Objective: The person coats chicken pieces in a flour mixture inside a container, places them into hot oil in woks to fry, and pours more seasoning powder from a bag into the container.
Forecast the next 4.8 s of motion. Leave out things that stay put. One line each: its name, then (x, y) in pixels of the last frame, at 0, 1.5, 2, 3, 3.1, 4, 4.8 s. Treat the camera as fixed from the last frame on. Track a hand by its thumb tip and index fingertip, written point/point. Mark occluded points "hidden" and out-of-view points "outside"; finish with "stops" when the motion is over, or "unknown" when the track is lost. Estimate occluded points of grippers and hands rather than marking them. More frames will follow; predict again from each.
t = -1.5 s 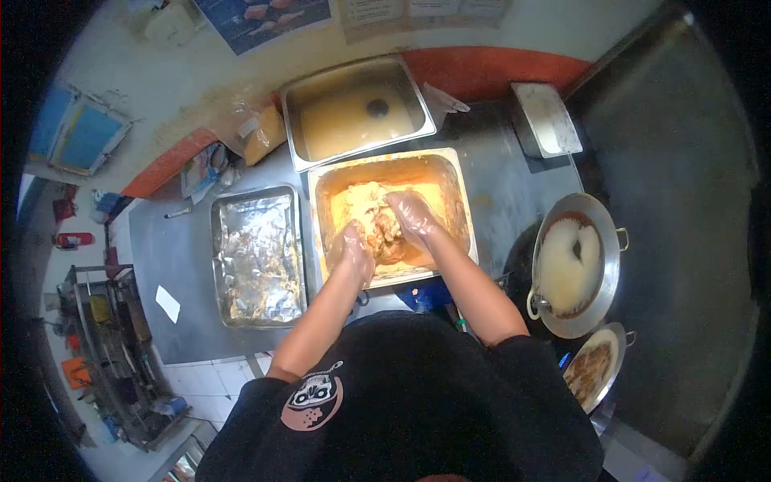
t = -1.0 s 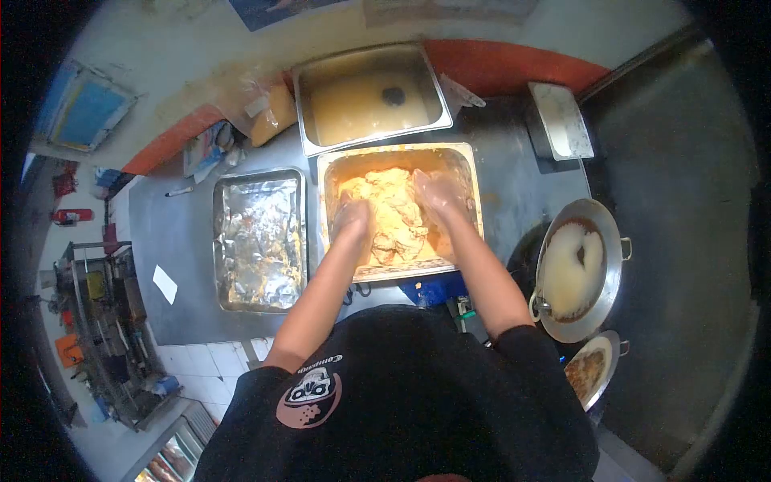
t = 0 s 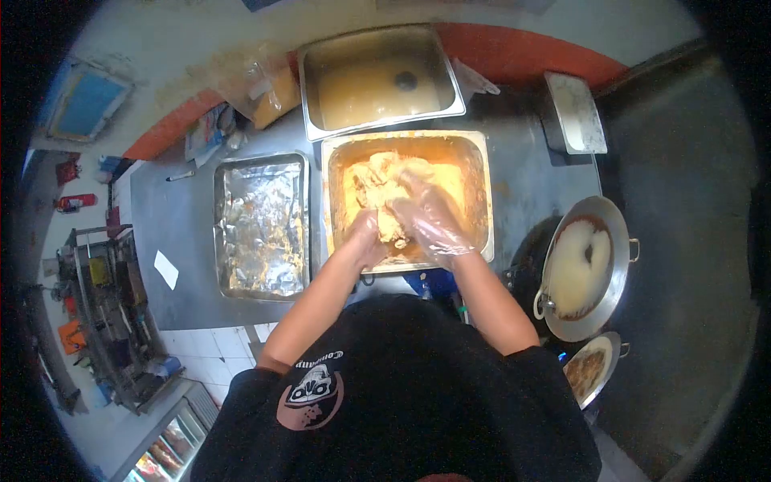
left hand: (387, 207)/(400, 206) (368, 203)/(363, 196) (373, 178)/(386, 177) (362, 182)/(360, 180) (364, 174)/(366, 170) (374, 210)/(383, 212) (364, 191)/(381, 193)
right hand: (397, 204)/(399, 181) (437, 180)/(427, 164) (407, 172)/(408, 169) (413, 161)/(416, 160) (400, 162)/(401, 161) (417, 194)/(420, 176) (417, 181)/(421, 166)

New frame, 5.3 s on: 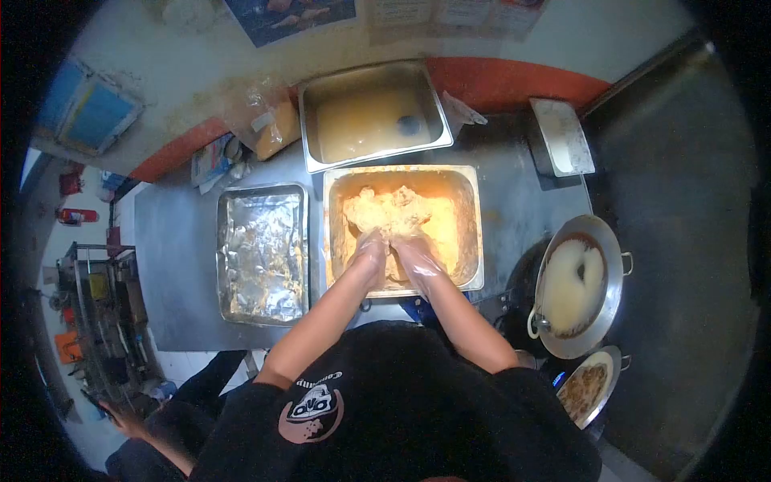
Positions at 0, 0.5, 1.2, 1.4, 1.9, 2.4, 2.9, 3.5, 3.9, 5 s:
heap of flour-coated chicken pieces: (388, 217) (387, 222) (388, 247) (391, 228) (381, 230) (388, 227) (385, 230) (389, 220) (397, 231) (406, 235)
left hand: (380, 226)/(389, 228) (363, 201)/(368, 203) (374, 229)/(380, 230) (375, 239)/(375, 233) (366, 198)/(371, 195) (368, 228)/(378, 233) (363, 237)/(365, 238) (356, 222)/(363, 225) (372, 222)/(381, 233) (375, 221)/(388, 227)
right hand: (392, 237)/(394, 236) (396, 188)/(395, 196) (395, 237)/(398, 228) (424, 223)/(435, 201) (392, 195)/(390, 196) (408, 230)/(404, 232) (419, 211)/(418, 194) (381, 211)/(383, 207) (396, 244)/(409, 231) (424, 241)/(420, 220)

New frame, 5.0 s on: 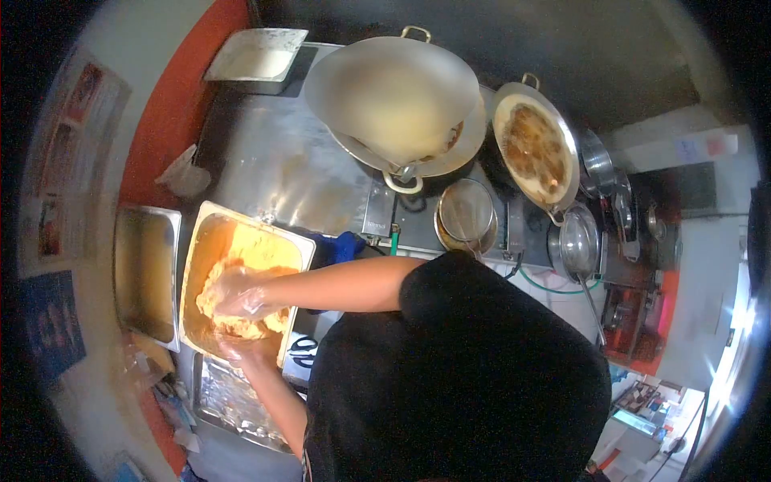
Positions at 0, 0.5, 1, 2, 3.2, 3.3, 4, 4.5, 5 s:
heap of flour-coated chicken pieces: (235, 304) (232, 292) (228, 308) (251, 302) (225, 312) (233, 307) (242, 306) (226, 314) (236, 298)
left hand: (220, 321)/(235, 305) (234, 310)/(247, 297) (232, 326)/(233, 321) (223, 298)/(214, 306) (223, 324)/(223, 321) (224, 320)/(220, 324) (233, 323)/(238, 319) (224, 319)/(221, 306) (200, 304)/(210, 291)
right hand: (227, 308)/(217, 295) (243, 309)/(249, 291) (223, 292)/(220, 274) (226, 288)/(224, 265) (225, 298)/(213, 290) (222, 273)/(219, 271) (231, 290)/(232, 266) (220, 308)/(216, 290) (210, 281)/(219, 268)

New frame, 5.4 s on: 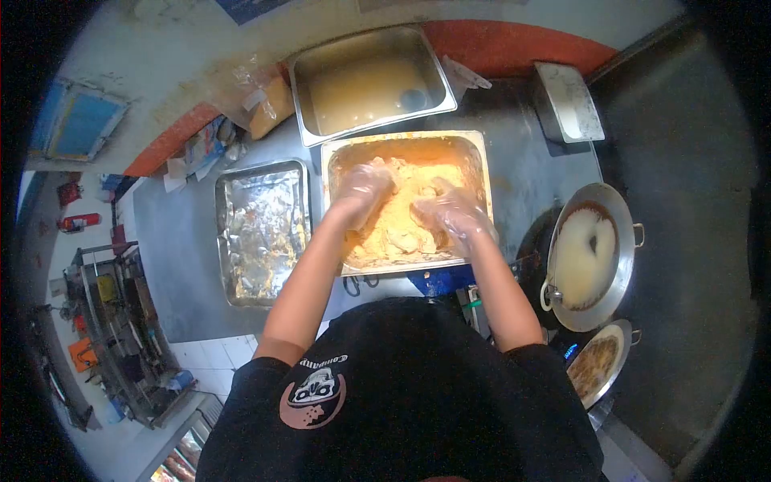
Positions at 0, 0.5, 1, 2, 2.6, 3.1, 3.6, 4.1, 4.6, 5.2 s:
flour-coated chicken piece: hidden (444, 214) (421, 187) (455, 170) (606, 275) (602, 284) hidden hidden hidden hidden
flour-coated chicken piece: (381, 175) (376, 176) (393, 184) (360, 175) (364, 177) (521, 201) (602, 243) hidden hidden hidden
left hand: (386, 177)/(379, 161) (384, 185)/(383, 166) (405, 179)/(398, 170) (369, 184)/(361, 160) (363, 187)/(359, 164) (512, 209)/(533, 186) (599, 250)/(602, 240) (598, 223)/(624, 218) (368, 198)/(365, 194) (381, 205)/(376, 183)
right hand: (416, 202)/(428, 182) (440, 202)/(437, 178) (421, 180)/(425, 165) (465, 173)/(466, 158) (613, 270)/(615, 265) (625, 291)/(628, 286) (569, 411)/(570, 406) (584, 362)/(588, 351) (407, 185)/(414, 175) (414, 191)/(420, 175)

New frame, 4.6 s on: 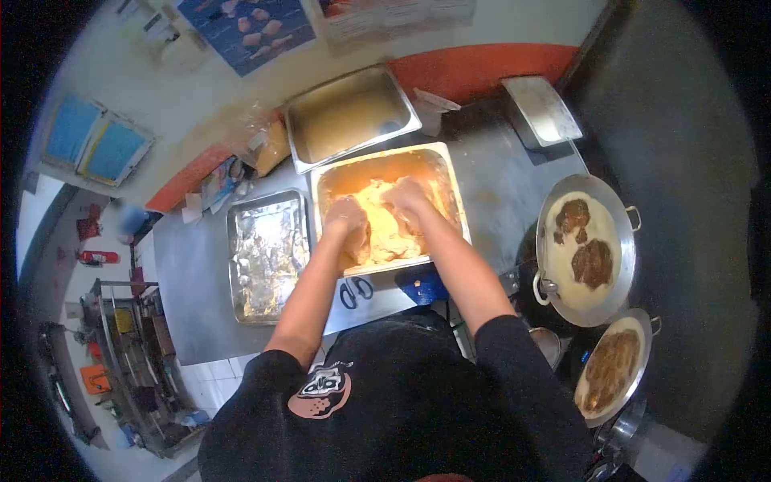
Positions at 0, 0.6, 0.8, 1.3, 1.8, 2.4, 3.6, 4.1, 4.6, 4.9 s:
flour-coated chicken piece: hidden (415, 218) (418, 199) (419, 193) (396, 202) (395, 204) (587, 291) hidden hidden hidden
flour-coated chicken piece: hidden (361, 214) (359, 206) (357, 194) (369, 199) (377, 203) (544, 224) (573, 270) hidden hidden
left hand: (357, 216)/(354, 213) (369, 221)/(364, 203) (368, 205)/(362, 186) (360, 193)/(352, 185) (367, 190)/(368, 190) (376, 197)/(376, 193) (541, 232)/(550, 223) (575, 267)/(583, 267) (395, 206)/(408, 178) (356, 234)/(355, 227)
right hand: (388, 199)/(394, 192) (392, 202)/(397, 189) (402, 196)/(406, 185) (415, 186)/(419, 184) (390, 188)/(394, 186) (386, 194)/(391, 199) (606, 306)/(610, 301) (570, 398)/(572, 392) (499, 264)/(499, 247) (423, 231)/(422, 221)

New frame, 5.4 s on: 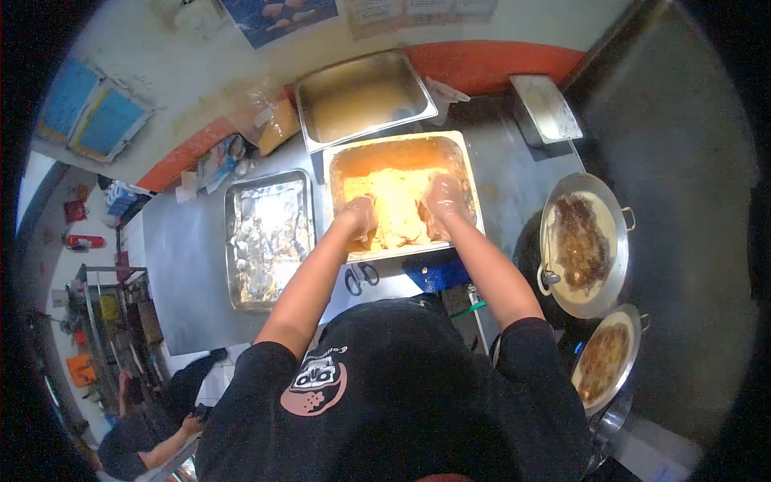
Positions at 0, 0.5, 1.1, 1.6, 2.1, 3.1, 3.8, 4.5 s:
flour-coated chicken piece: (429, 207) (430, 209) (432, 200) (408, 183) (400, 186) (603, 233) hidden hidden
flour-coated chicken piece: (366, 219) (365, 195) (367, 183) (392, 180) (385, 181) (363, 177) (502, 154) (597, 295)
left hand: (369, 222)/(368, 213) (361, 201)/(371, 197) (366, 181)/(372, 173) (391, 169)/(389, 171) (381, 168)/(383, 163) (342, 168)/(348, 148) (480, 140)/(514, 126) (610, 287)/(608, 284)
right hand: (426, 187)/(432, 182) (428, 198)/(432, 191) (433, 190)/(438, 181) (409, 172)/(411, 174) (404, 175)/(402, 181) (610, 233)/(612, 232) (648, 272)/(651, 269) (551, 426)/(549, 422)

